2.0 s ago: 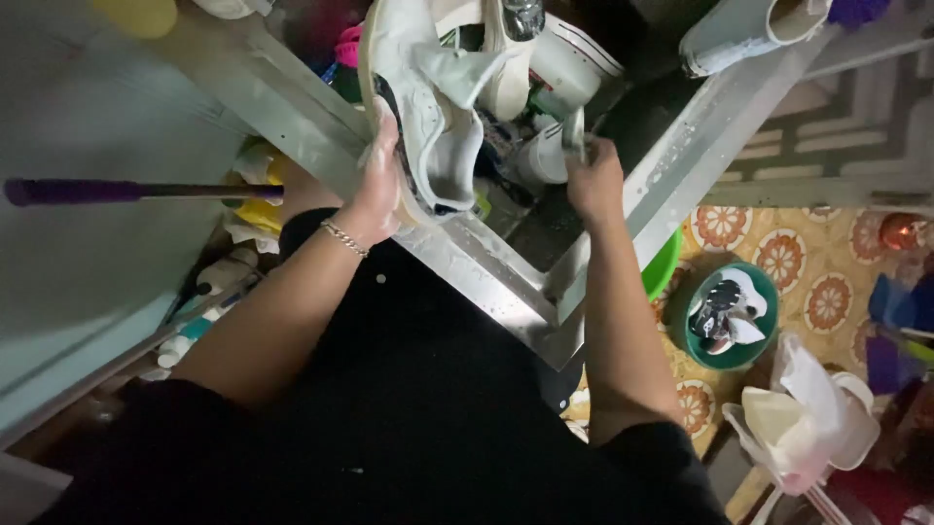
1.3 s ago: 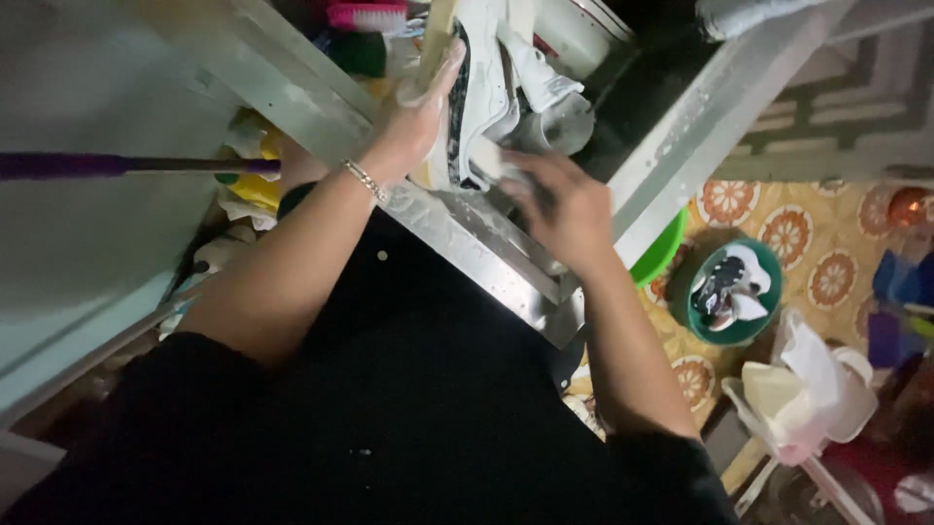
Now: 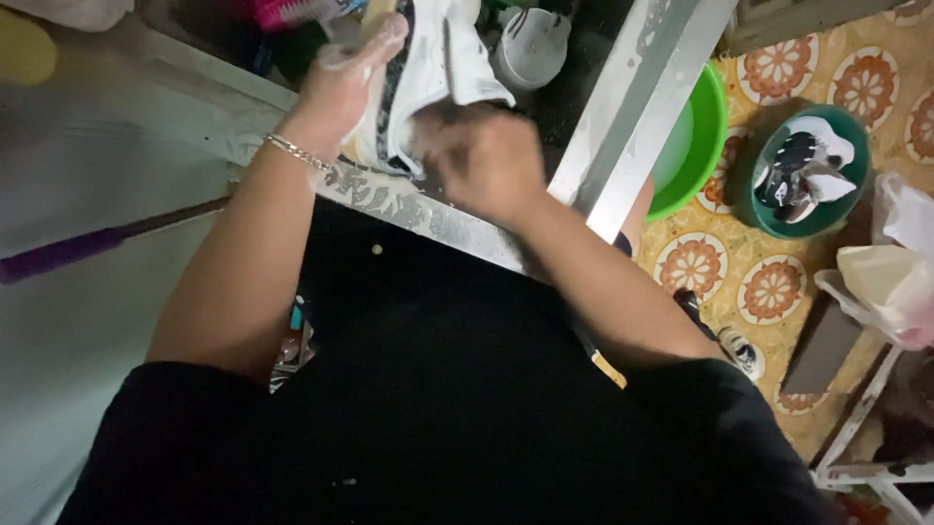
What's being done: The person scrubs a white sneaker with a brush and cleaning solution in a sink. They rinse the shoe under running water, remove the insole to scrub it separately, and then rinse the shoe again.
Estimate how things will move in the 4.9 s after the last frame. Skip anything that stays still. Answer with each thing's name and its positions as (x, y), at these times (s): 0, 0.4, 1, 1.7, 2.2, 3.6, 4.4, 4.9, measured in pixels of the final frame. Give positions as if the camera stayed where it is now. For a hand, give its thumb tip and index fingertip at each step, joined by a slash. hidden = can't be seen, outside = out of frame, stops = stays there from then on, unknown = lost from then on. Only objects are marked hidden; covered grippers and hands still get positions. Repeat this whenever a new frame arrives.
white sneaker with gum sole and black trim: (416, 66) (406, 72) (410, 74) (422, 52) (430, 51) (467, 95) (438, 62) (440, 62)
small white and gray scrub brush: (430, 134) (471, 105) (479, 97) (455, 140) (482, 134) (513, 156) (449, 193) (472, 188)
left hand: (398, 27)/(406, 52) (400, 23)/(406, 32) (408, 32)/(401, 65) (410, 37)/(411, 64) (385, 74)/(420, 50) (470, 103)/(424, 127) (412, 92)/(389, 109) (420, 91)/(394, 67)
right hand: (462, 137)/(431, 131) (448, 102)/(447, 95) (459, 99)/(474, 127) (462, 130)/(457, 145) (453, 118)/(458, 124) (484, 154)/(476, 160) (442, 180)/(428, 177) (454, 186)/(445, 173)

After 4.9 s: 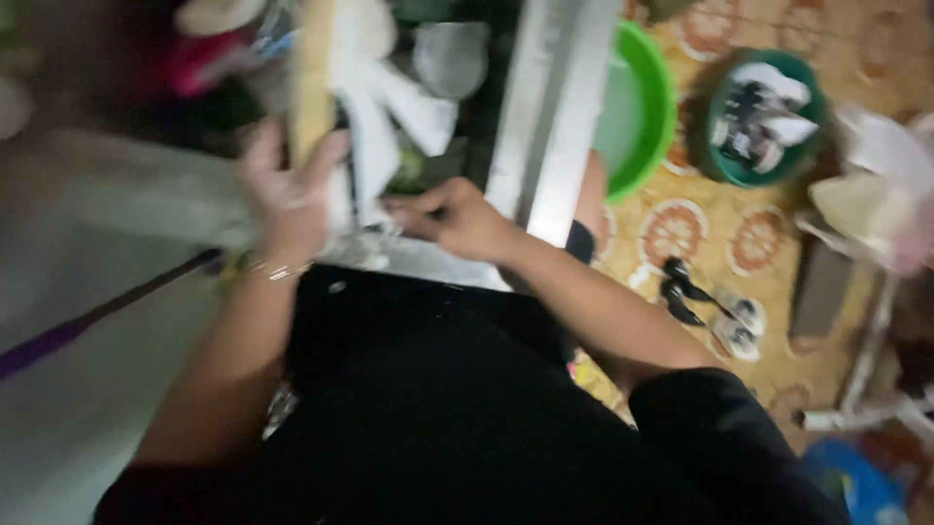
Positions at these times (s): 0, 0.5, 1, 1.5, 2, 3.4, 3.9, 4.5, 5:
white sneaker with gum sole and black trim: (350, 102) (321, 99) (342, 117) (379, 129) (376, 122) (376, 131) (370, 142) stops
small white and gray scrub brush: (412, 216) (394, 201) (404, 216) (455, 208) (422, 209) (433, 215) (410, 213) (420, 219) (409, 218)
left hand: (336, 135)/(306, 116) (304, 121)/(310, 118) (326, 130)/(335, 116) (368, 194)/(317, 110) (362, 195)/(325, 103) (349, 189)/(330, 106) (347, 184)/(332, 110) (345, 180)/(325, 102) (335, 180)/(331, 112)
right hand: (392, 219)/(383, 206) (383, 172)/(377, 200) (375, 207)/(382, 214) (423, 216)/(412, 220) (409, 213)/(417, 220) (410, 217)/(416, 228) (390, 217)/(395, 228) (407, 218)/(415, 225) (400, 214)/(416, 226)

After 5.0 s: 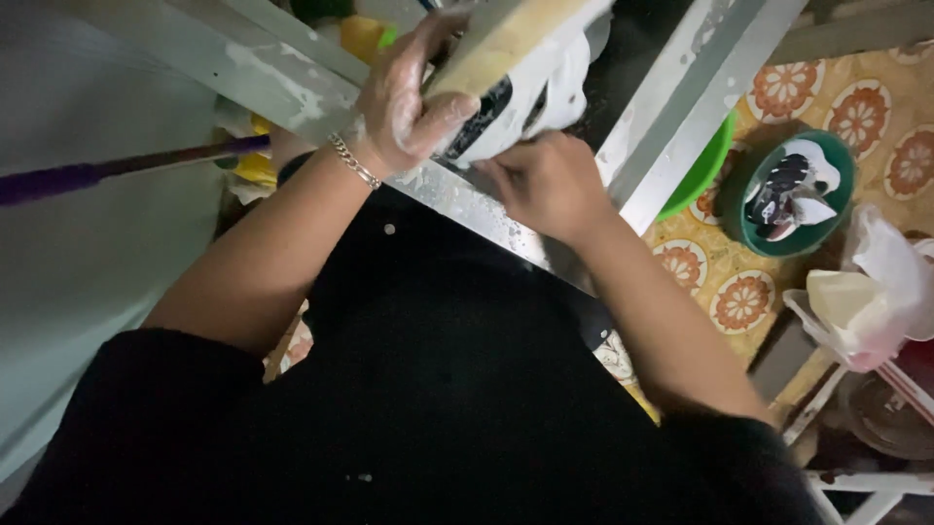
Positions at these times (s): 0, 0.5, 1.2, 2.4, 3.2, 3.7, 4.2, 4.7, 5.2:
white sneaker with gum sole and black trim: (518, 70) (517, 69) (476, 41) (458, 85) (436, 92) (448, 95) (495, 130) stops
small white and gray scrub brush: (496, 169) (501, 174) (516, 166) (583, 54) (561, 31) (607, 30) (530, 143) (512, 183) (535, 160)
left hand: (474, 101)/(482, 25) (476, 79)/(472, 52) (444, 60)/(438, 41) (386, 102)/(405, 14) (429, 134)/(416, 70) (460, 115)/(413, 79) (502, 159)/(456, 129) (505, 163)/(467, 126) (498, 164)/(457, 128)
right hand: (489, 162)/(499, 180) (480, 166)/(488, 175) (516, 121)/(498, 135) (551, 137)/(570, 71) (562, 41)/(579, 27) (613, 60)/(618, 32) (511, 156)/(518, 144) (503, 183)/(509, 168) (529, 153)/(516, 153)

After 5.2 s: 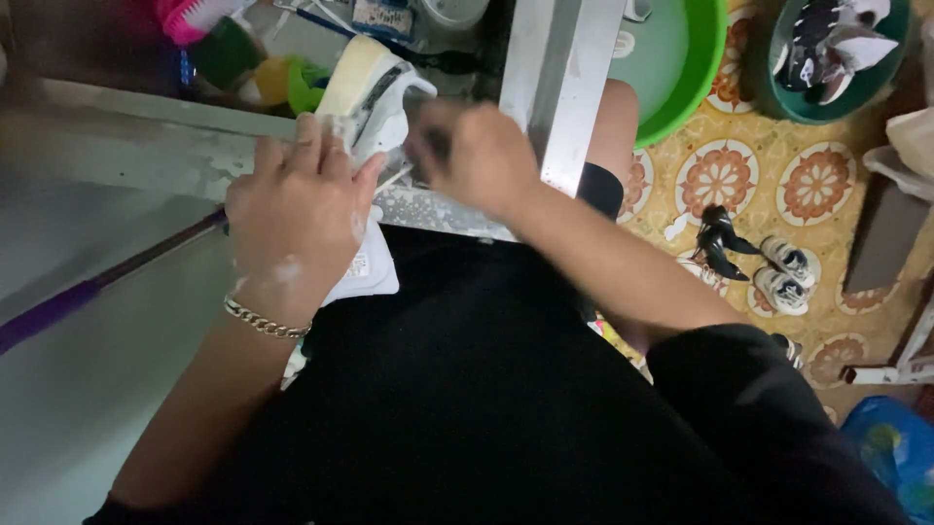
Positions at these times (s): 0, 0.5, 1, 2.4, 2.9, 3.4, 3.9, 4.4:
small white and gray scrub brush: (430, 139) (447, 118) (433, 146) (439, 112) (442, 132) (416, 178) (448, 118) (421, 174)
left hand: (381, 159)/(332, 139) (378, 156)/(330, 141) (374, 152)/(325, 143) (362, 147)/(315, 136) (372, 151)/(319, 132) (364, 148)/(315, 119) (369, 158)/(320, 123) (361, 150)/(313, 129)
right hand: (419, 134)/(410, 139) (419, 140)/(418, 141) (405, 150)/(409, 155) (412, 134)/(409, 138) (399, 141)/(406, 142) (397, 165)/(397, 159) (422, 120)/(425, 123) (398, 166)/(402, 161)

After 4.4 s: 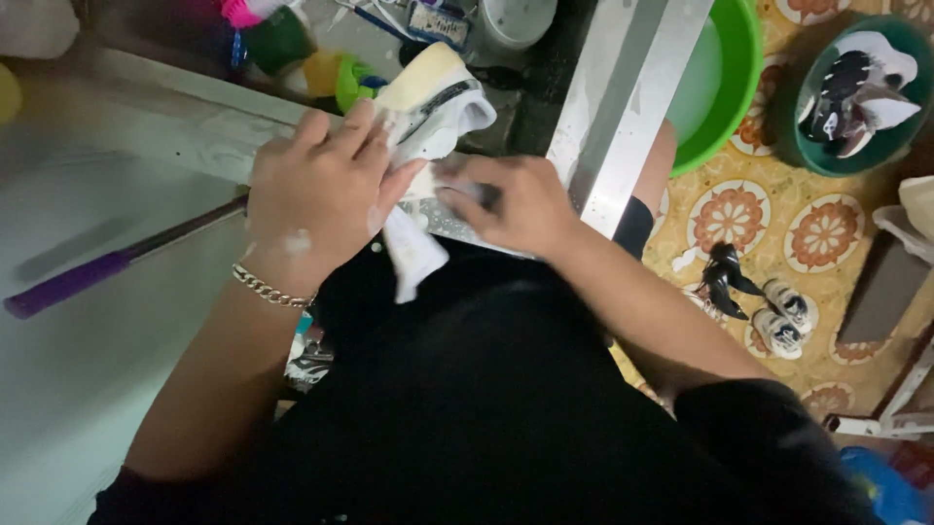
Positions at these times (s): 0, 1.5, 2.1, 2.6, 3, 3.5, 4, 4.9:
white sneaker with gum sole and black trim: (420, 128) (405, 113) (392, 144) (337, 132) (363, 157) (339, 174) (250, 60) outside
small white and gray scrub brush: (467, 191) (457, 115) (488, 53) (283, 10) (313, 185) outside outside (465, 62)
left hand: (417, 163)/(373, 138) (420, 142)/(370, 142) (333, 132)/(352, 173) (170, 78)/(298, 62) (281, 152)/(299, 138) (272, 209)/(314, 205) (210, 122)/(272, 130) (330, 36)/(353, 18)
right hand: (447, 181)/(449, 175) (445, 120)/(449, 103) (485, 82)/(495, 95) (359, 124)/(348, 10) (340, 227)/(328, 158) (523, 26)/outside (530, 24)/outside (425, 78)/(448, 69)

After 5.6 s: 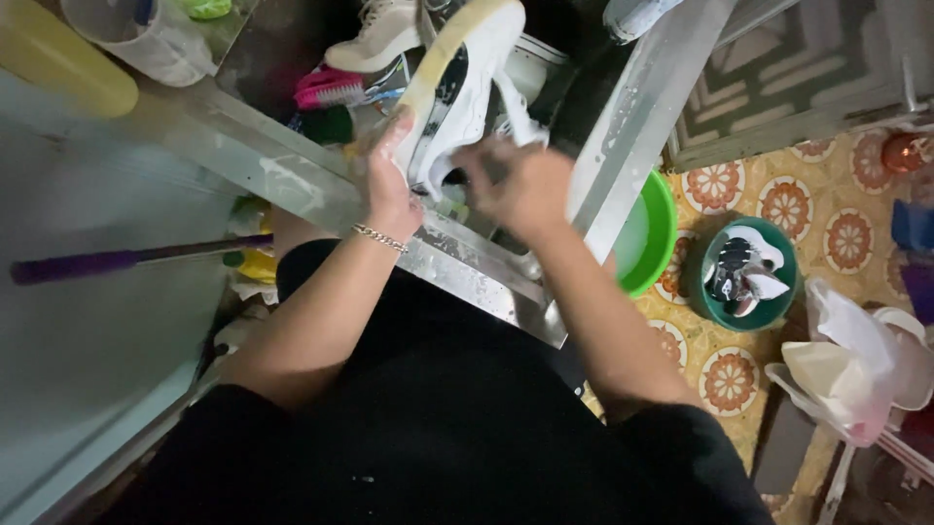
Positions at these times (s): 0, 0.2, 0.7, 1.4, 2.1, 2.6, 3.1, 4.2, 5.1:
white sneaker with gum sole and black trim: (460, 95) (452, 101) (454, 102) (429, 101) (443, 111) (432, 107) (439, 110) (431, 103) (437, 93)
small white and gray scrub brush: (489, 165) (499, 169) (448, 204) (439, 210) (469, 184) (484, 165) (480, 179) (436, 198) (432, 201)
left hand: (404, 106)/(412, 106) (398, 112)/(403, 111) (414, 111)/(396, 129) (387, 96)/(373, 123) (397, 120)/(404, 120) (399, 119)/(385, 149) (383, 121)/(377, 150) (372, 108)/(372, 125) (380, 114)/(374, 141)
right hand: (460, 167)/(469, 164) (462, 166)/(473, 162) (433, 178)/(439, 202) (419, 198)/(424, 202) (439, 174)/(452, 173) (445, 169)/(453, 167) (442, 188)/(441, 176) (416, 191)/(429, 192) (422, 171)/(417, 193)

